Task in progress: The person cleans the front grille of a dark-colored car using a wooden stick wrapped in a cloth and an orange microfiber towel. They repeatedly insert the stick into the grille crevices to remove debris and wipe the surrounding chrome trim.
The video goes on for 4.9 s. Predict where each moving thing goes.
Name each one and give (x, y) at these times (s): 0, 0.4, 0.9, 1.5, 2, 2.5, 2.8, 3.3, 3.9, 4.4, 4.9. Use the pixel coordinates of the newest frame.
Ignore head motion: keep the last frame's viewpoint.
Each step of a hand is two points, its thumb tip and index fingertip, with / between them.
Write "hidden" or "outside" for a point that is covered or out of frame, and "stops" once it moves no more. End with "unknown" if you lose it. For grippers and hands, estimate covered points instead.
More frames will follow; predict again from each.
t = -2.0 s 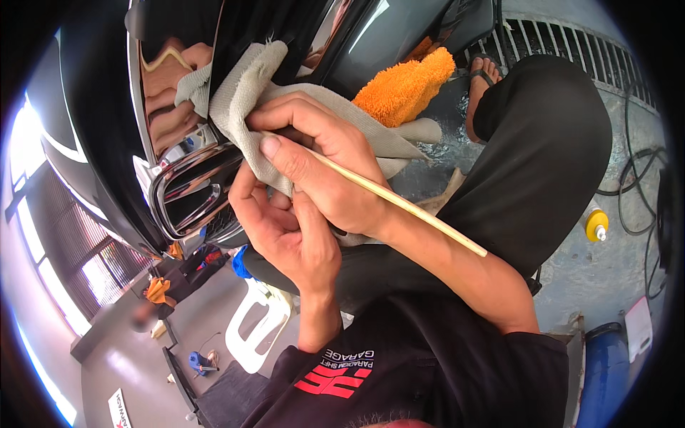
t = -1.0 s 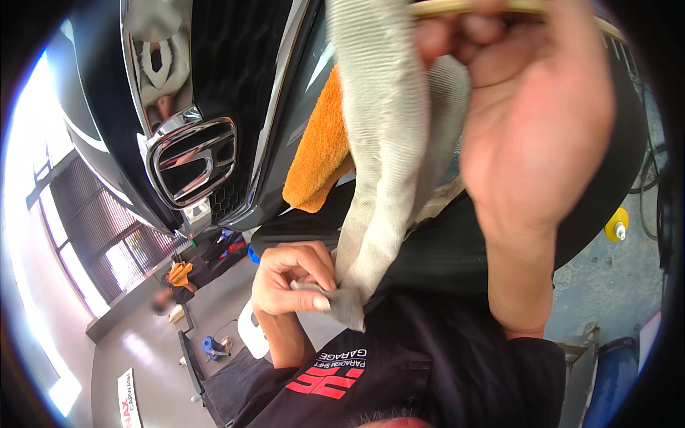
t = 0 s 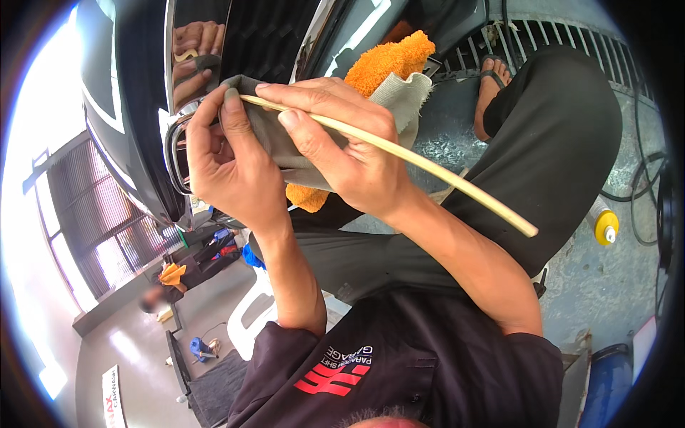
grey fabric work glove used as a rag: (305, 144) (291, 139) (280, 143) (364, 137) (296, 98) (308, 111) (311, 113) (316, 110) (317, 112) (330, 117) (344, 116)
pointed wooden stick: (394, 149) (395, 123) (359, 135) (317, 186) (320, 168) (328, 150) (328, 173) (329, 154) (324, 153) (330, 165) (351, 157)
left hand: (235, 96)/(230, 89) (231, 104)/(224, 99) (236, 109)/(216, 104) (251, 139)/(267, 117) (233, 115)/(251, 93) (237, 102)/(259, 77) (241, 125)/(260, 83) (243, 118)/(268, 78) (255, 104)/(271, 89) (260, 115)/(268, 90) (289, 123)/(301, 92)
right hand: (293, 115)/(275, 94) (294, 99)/(278, 95) (267, 104)/(256, 88) (252, 120)/(235, 94) (285, 168)/(283, 120) (412, 225)/(416, 202) (384, 224)/(372, 246) (378, 197)/(383, 207) (395, 207)/(365, 156) (388, 211)/(355, 163) (422, 228)/(398, 177)

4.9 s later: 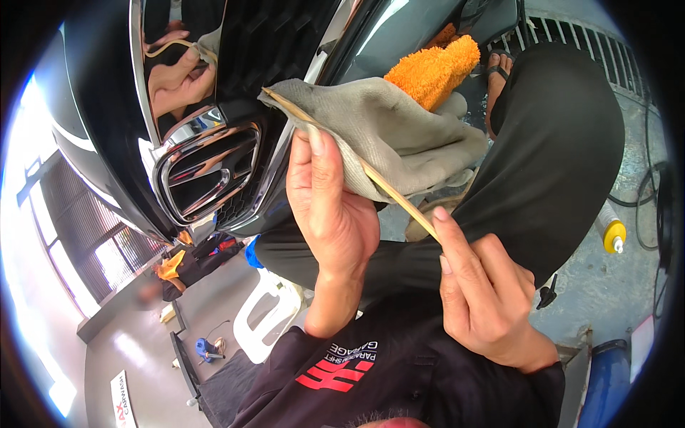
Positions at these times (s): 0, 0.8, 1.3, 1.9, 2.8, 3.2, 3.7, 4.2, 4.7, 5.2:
grey fabric work glove used as a rag: (375, 134) (350, 131) (340, 128) (335, 121) (337, 122) (340, 130) stops
pointed wooden stick: (385, 186) (348, 200) (331, 202) (318, 179) (291, 206) (304, 205) (308, 197) (310, 199) (310, 198) (316, 193)
left hand: (308, 143)/(319, 101) (238, 164)/(248, 116) (231, 168)/(234, 123) (239, 151)/(243, 121) (220, 142)/(284, 91) (219, 148)/(279, 89) (221, 146)/(266, 98) (232, 134)/(275, 94) (228, 138)/(266, 98) (236, 136)/(264, 101)
right hand: (454, 258)/(438, 211) (465, 270)/(436, 223) (451, 278)/(434, 227) (432, 246)/(392, 195) (371, 296)/(342, 220) (394, 291)/(357, 220) (397, 276)/(359, 210) (395, 270)/(356, 204) (401, 266)/(361, 204) (400, 257)/(368, 199)

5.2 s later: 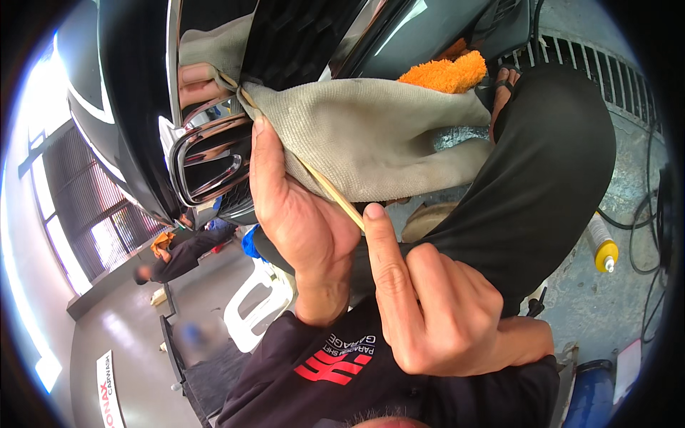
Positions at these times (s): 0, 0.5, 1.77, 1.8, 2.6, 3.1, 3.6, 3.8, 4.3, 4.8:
grey fabric work glove used as a rag: (362, 137) (361, 136) (359, 137) (360, 136) (362, 130) (365, 130) (399, 135) (403, 149) (372, 231) (372, 261)
pointed wooden stick: (337, 196) (341, 196) (341, 193) (339, 195) (330, 184) (327, 188) (413, 184) (418, 206) (332, 271) (326, 267)
left hand: (261, 132)/(291, 101) (263, 129)/(292, 100) (265, 134)/(288, 106) (266, 134)/(289, 107) (257, 128)/(291, 99) (249, 141)/(275, 104) (333, 148)/(333, 113) (345, 170)/(335, 139) (293, 275)/(359, 247) (320, 252)/(371, 254)
right hand: (408, 262)/(387, 207) (411, 260)/(390, 206) (420, 265)/(393, 209) (422, 265)/(394, 210) (395, 244)/(371, 193) (394, 255)/(369, 197) (476, 276)/(472, 237) (467, 289)/(468, 260) (425, 306)/(418, 291) (364, 274)/(345, 215)

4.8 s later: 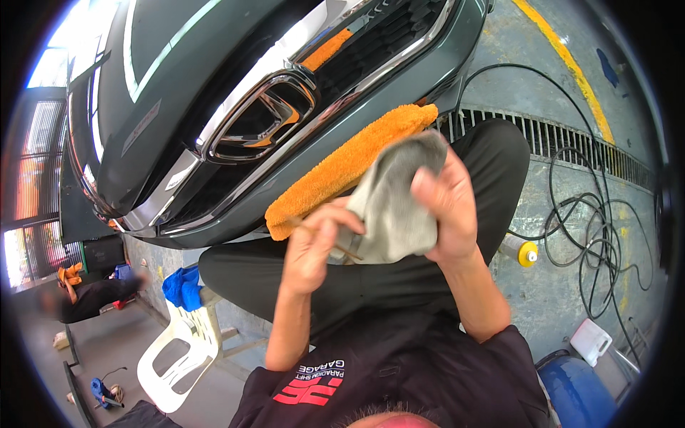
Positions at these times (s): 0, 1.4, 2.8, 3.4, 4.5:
grey fabric work glove used as a rag: (394, 201) (388, 166) (367, 168) (366, 162) (366, 141)
pointed wooden stick: (326, 243) (314, 222) (353, 258) (346, 254) (338, 247)
left hand: (331, 219)/(365, 231) (325, 214)/(358, 238) (364, 254)/(404, 248) (356, 245)/(397, 244) (335, 234)/(375, 242)
right hand: (419, 170)/(398, 147) (413, 74)/(413, 73) (338, 83)/(328, 62) (355, 87)/(334, 70) (365, 55)/(340, 46)

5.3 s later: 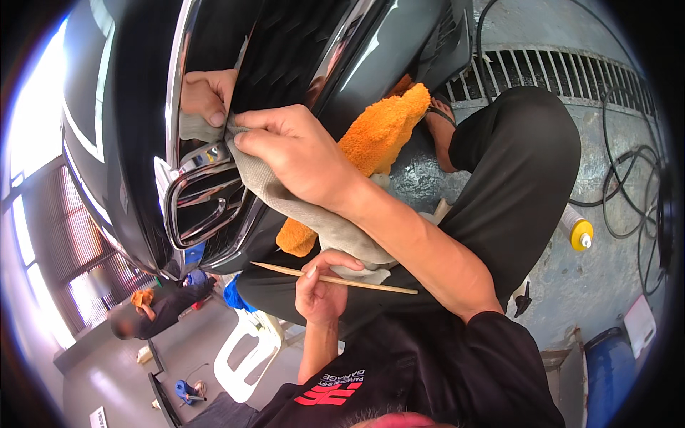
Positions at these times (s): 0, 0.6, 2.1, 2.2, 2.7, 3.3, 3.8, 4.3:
grey fabric work glove used as a rag: (310, 214) (328, 201) (333, 224) (334, 218) (327, 225) (336, 229) (342, 221) (345, 194)
pointed wooden stick: (334, 279) (332, 279) (337, 290) (330, 277) (325, 275) (328, 267) stops
left hand: (304, 271)/(352, 264) (307, 273)/(358, 264) (312, 264)/(369, 258) (315, 264)/(372, 255) (310, 262)/(368, 246) (307, 252)/(362, 239) (313, 250)/(365, 237) (314, 254)/(366, 241)
right hand: (236, 139)/(231, 152) (302, 87)/(296, 73) (279, 120)/(258, 102) (295, 104)/(266, 89) (280, 119)/(250, 106) (283, 126)/(254, 111) (270, 144)/(254, 134) (347, 82)/(317, 48)

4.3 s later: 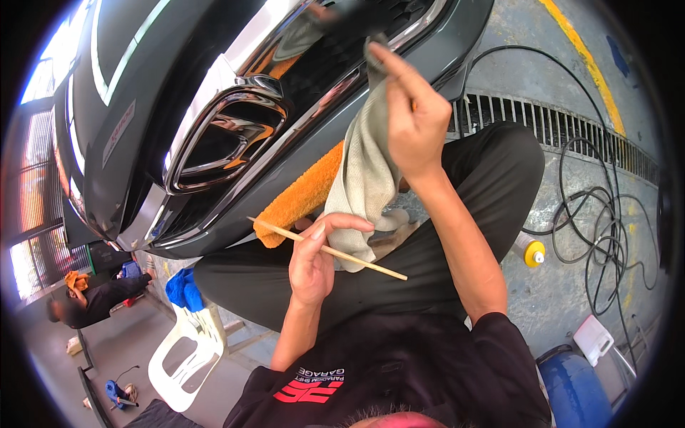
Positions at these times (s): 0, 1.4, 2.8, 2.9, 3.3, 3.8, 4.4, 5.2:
grey fabric work glove used as a rag: (362, 171) (382, 162) (373, 177) (370, 156) (383, 147) (361, 184) (390, 125) (400, 143)
pointed wooden stick: (327, 249) (355, 233) (342, 240) (341, 236) (350, 229) (341, 235) (345, 226) (373, 220)
left hand: (316, 229)/(363, 225) (354, 215)/(400, 209) (335, 223)/(381, 212) (334, 221)/(378, 210) (344, 212)/(387, 204) (319, 219)/(365, 211) (331, 207)/(380, 197) (373, 201)/(417, 180)
right hand: (384, 80)/(373, 46) (369, 63)/(345, 36) (336, 66)/(331, 36) (358, 55)/(354, 33) (357, 54)/(342, 27) (312, 87)/(317, 50) (419, 33)/(409, 13) (384, 31)/(367, 13)

